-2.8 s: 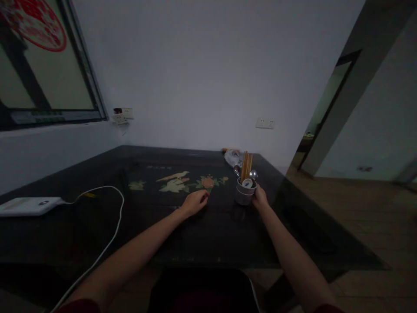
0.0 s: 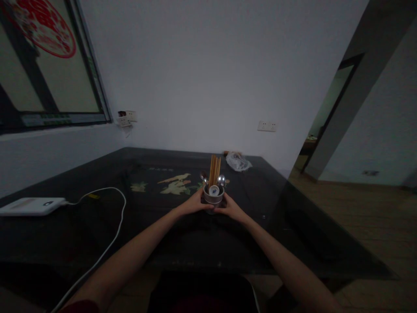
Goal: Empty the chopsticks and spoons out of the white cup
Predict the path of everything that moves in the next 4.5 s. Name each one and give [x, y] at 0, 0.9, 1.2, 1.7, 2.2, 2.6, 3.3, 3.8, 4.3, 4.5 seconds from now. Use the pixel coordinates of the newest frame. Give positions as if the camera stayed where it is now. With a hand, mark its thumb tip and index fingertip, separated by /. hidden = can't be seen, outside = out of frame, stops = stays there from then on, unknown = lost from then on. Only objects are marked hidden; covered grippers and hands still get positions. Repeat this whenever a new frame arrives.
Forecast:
left hand: [214, 208]/[213, 187] [210, 184]/[213, 184] [214, 182]/[214, 185] [213, 182]/[211, 187] [214, 184]/[214, 187] [217, 190]/[215, 184] [218, 189]/[215, 183] [218, 191]/[216, 187] [218, 189]/[218, 189] [217, 187]/[219, 185]

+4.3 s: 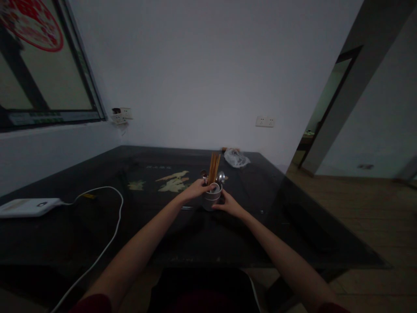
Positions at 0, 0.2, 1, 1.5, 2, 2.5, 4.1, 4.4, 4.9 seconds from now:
bunch of chopsticks with white spoon: [212, 176] [212, 175] [205, 165] [182, 152] [157, 172] [155, 182] [162, 186] stops
left hand: [216, 186]/[217, 186] [215, 183]/[218, 181] [206, 168]/[211, 172] [183, 148]/[185, 152] [157, 175]/[157, 176] [158, 182]/[158, 182] [168, 188]/[162, 184] [164, 187]/[161, 186] [163, 190]/[160, 190]

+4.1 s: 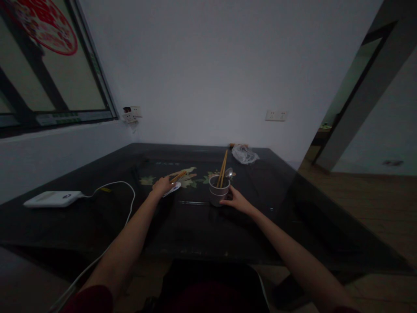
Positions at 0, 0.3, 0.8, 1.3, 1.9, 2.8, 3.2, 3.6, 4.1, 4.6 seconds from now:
left hand: [177, 183]/[170, 179] [173, 182]/[170, 182] [172, 186]/[169, 185] [167, 182]/[167, 182] [171, 184]/[167, 182] [169, 180]/[162, 181] [185, 169]/[185, 168] [219, 176]/[219, 171] [232, 180]/[225, 173] [229, 177]/[224, 175]

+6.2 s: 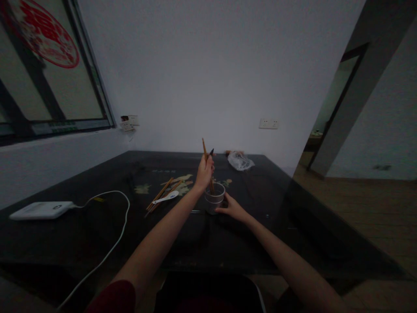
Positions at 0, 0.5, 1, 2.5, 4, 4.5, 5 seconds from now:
bunch of chopsticks with metal spoon: [208, 163] [175, 166] [169, 185] [169, 188] hidden hidden hidden
left hand: [211, 156]/[215, 155] [181, 167]/[181, 167] [178, 188]/[175, 182] [171, 196]/[167, 197] [170, 203]/[169, 199] [177, 201]/[176, 197] [185, 195]/[183, 194]

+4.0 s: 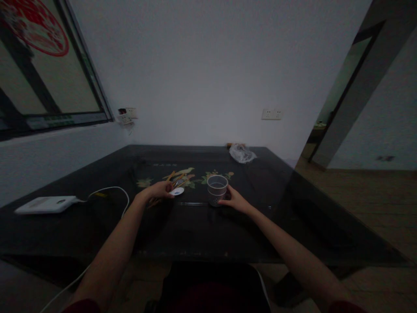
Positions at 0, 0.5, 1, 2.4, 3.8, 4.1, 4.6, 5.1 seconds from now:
white cup: [217, 190] [217, 191] [216, 191] [153, 167] [147, 177] stops
left hand: [172, 196]/[171, 192] [179, 194]/[178, 191] [186, 188]/[185, 187] [162, 173]/[152, 166] [154, 179]/[136, 171] [151, 167]/[145, 162] [215, 199]/[215, 200] [215, 200]/[214, 202]
right hand: [218, 203]/[218, 185] [218, 203]/[218, 184] [218, 203]/[218, 184] [219, 201]/[216, 191] [219, 201]/[216, 195] [219, 201]/[216, 195] [224, 194]/[222, 196] [223, 195]/[223, 200]

